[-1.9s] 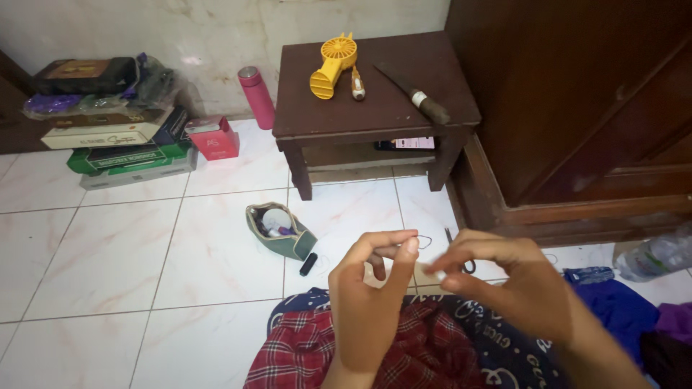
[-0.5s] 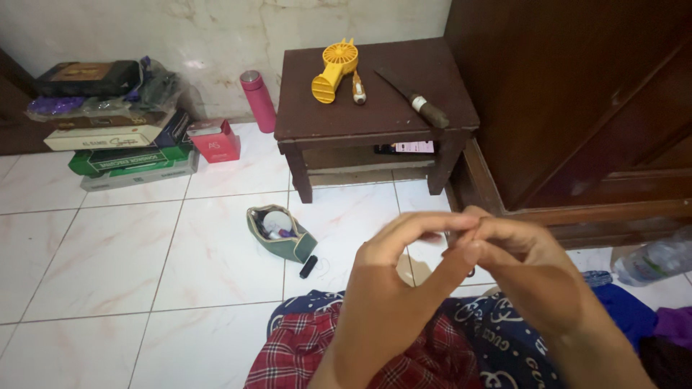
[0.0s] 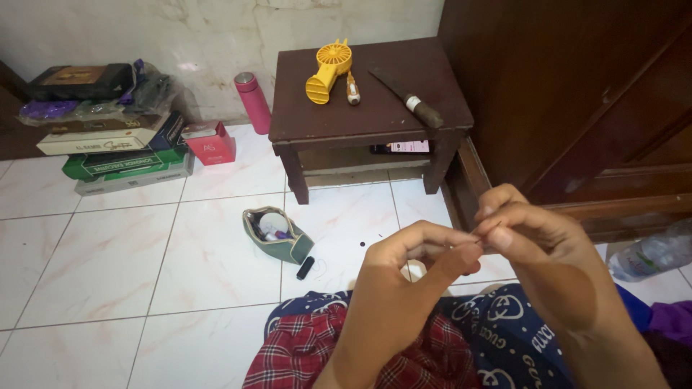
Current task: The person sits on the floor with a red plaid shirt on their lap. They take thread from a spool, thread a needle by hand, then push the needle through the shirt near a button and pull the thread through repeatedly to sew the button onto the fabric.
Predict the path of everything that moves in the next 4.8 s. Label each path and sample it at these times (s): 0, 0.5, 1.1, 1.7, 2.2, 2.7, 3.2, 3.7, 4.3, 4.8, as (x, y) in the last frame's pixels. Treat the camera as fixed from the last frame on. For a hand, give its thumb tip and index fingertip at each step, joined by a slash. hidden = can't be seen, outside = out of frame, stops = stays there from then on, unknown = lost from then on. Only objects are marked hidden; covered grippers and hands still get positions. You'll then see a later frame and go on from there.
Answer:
sewing needle with black thread: (479, 238) (481, 235) (465, 230) (457, 205) (428, 202) (426, 186) (441, 179) (450, 185) (458, 201) (464, 206)
left hand: (471, 255)/(474, 250) (471, 244)/(478, 246) (459, 250)/(458, 233) (449, 217)/(449, 213) (414, 210)/(435, 234) (416, 185)/(411, 177) (435, 194)/(429, 188) (447, 196)/(439, 193) (446, 196)/(435, 203) (446, 222)/(441, 214)
right hand: (496, 238)/(483, 236) (494, 243)/(484, 226) (473, 244)/(474, 241) (465, 208)/(461, 205) (439, 211)/(433, 212) (435, 196)/(429, 200) (452, 179)/(444, 176) (461, 191)/(456, 178) (472, 201)/(474, 194) (478, 203)/(470, 203)

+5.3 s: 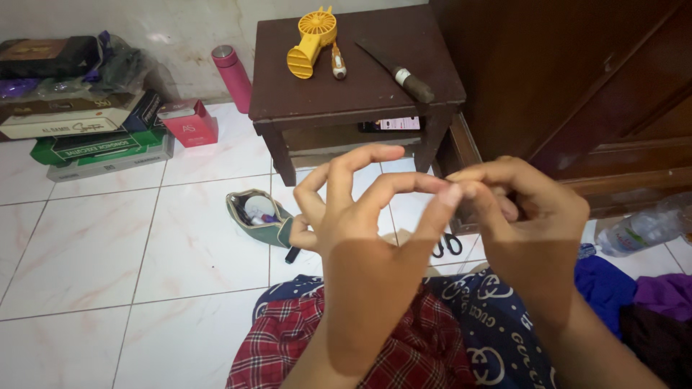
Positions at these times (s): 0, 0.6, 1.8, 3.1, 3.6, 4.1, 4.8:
sewing needle with black thread: (454, 182) (444, 177) (462, 185) (438, 221) (451, 227) (445, 223) (461, 247)
left hand: (458, 199)/(438, 199) (436, 188)/(431, 187) (446, 191)/(409, 168) (419, 240)/(441, 223) (435, 247)/(455, 228) (439, 232)/(404, 212) (450, 259)/(413, 255)
right hand: (464, 178)/(460, 173) (462, 182)/(461, 173) (473, 183)/(477, 175) (457, 233)/(471, 205) (445, 239)/(461, 234) (456, 231)/(451, 240) (467, 248)/(467, 245)

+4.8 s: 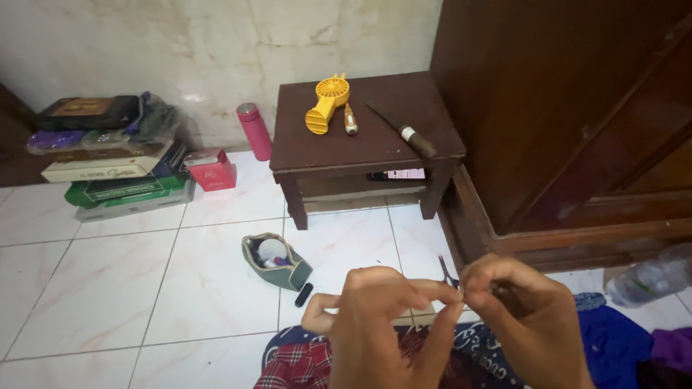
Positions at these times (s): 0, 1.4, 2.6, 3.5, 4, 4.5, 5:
sewing needle with black thread: (462, 292) (460, 290) (477, 267) (445, 214) (450, 212) (458, 208) (478, 197)
left hand: (451, 303)/(417, 298) (464, 316)/(446, 304) (478, 304)/(424, 246) (426, 232)/(383, 195) (420, 215)/(387, 183) (450, 242)/(401, 192) (456, 252)/(407, 199)
right hand: (469, 293)/(469, 290) (468, 288)/(458, 298) (505, 260)/(518, 235) (468, 201)/(481, 180) (470, 203)/(485, 185) (479, 194)/(493, 178) (501, 183)/(516, 165)

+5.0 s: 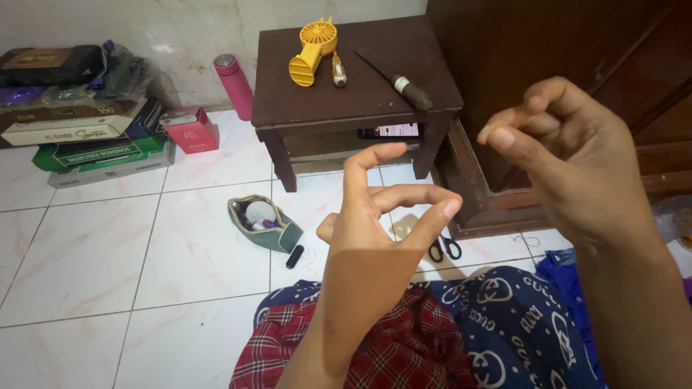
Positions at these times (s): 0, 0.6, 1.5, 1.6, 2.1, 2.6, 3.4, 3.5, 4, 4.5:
red plaid shirt: (373, 344) (373, 344) (373, 344) (373, 344) (373, 344) (373, 344) (373, 344) (373, 344) (342, 366) (312, 388)
sewing needle with black thread: (478, 146) (473, 163) (476, 157) (476, 156) (448, 199) (411, 175) (451, 215) hidden hidden hidden
left hand: (452, 206)/(399, 151) (490, 214)/(424, 153) (479, 199)/(415, 141) (473, 199)/(424, 140) (369, 191)/(312, 134) (265, 281)/(227, 243) (274, 341)/(256, 318) (303, 337)/(279, 308) (283, 328)/(261, 313) outside
right hand: (503, 131)/(521, 110) (492, 148)/(512, 132) (496, 143)/(511, 122) (495, 140)/(509, 123) (473, 207)/(456, 192) (450, 145)/(431, 144) (463, 232)/(450, 219) (477, 247)/(471, 249) (423, 335)/(417, 314) outside

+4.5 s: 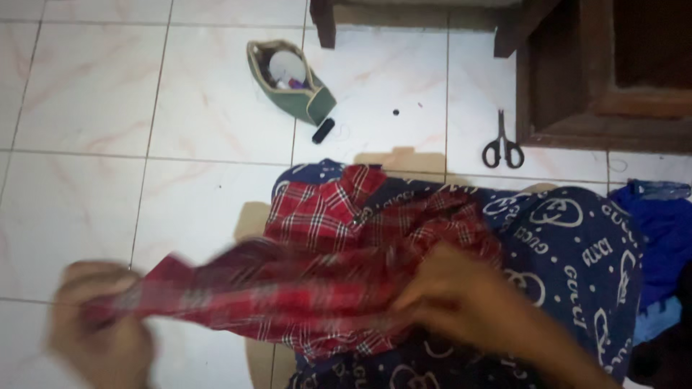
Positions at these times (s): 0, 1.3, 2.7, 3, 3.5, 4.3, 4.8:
red plaid shirt: (341, 276) (364, 284) (374, 252) (372, 261) (371, 261) (376, 265) (391, 265)
left hand: (137, 288)/(129, 287) (311, 305)/(286, 278) (326, 269)/(323, 222) (349, 244)/(343, 220) (356, 242)/(363, 211) (347, 246)/(333, 219) (443, 215)/(433, 213)
right hand: (410, 323)/(403, 310) (429, 272)/(428, 257) (419, 285)/(424, 270) (455, 228)/(463, 228) (416, 241)/(420, 210) (485, 220)/(482, 211) (466, 242)/(471, 199)

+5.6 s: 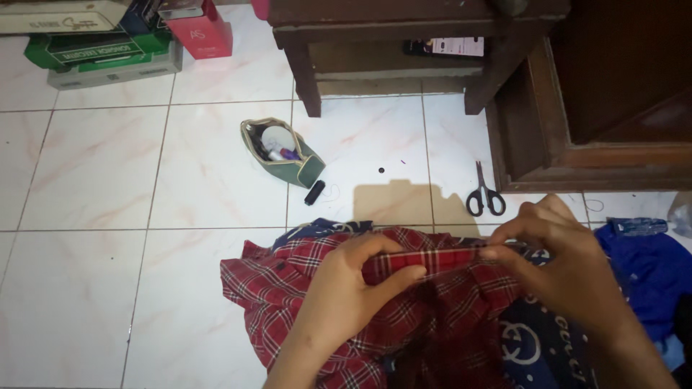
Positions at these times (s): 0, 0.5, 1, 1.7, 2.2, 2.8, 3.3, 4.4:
red plaid shirt: (389, 308) (385, 305) (388, 308) (387, 295) (372, 280) (363, 259) (364, 243) (400, 274)
left hand: (420, 274)/(400, 259) (397, 278)/(385, 264) (410, 302)/(392, 255) (385, 249)/(386, 254) (373, 234)/(375, 235) (358, 212)/(366, 215) (396, 162)/(405, 171) (486, 148)/(488, 152)
right hand: (485, 258)/(495, 247) (509, 248)/(519, 247) (513, 226)/(513, 238) (458, 185)/(454, 208) (390, 174)/(390, 167) (377, 182)/(385, 173) (381, 176)/(376, 172) (528, 134)/(528, 129)

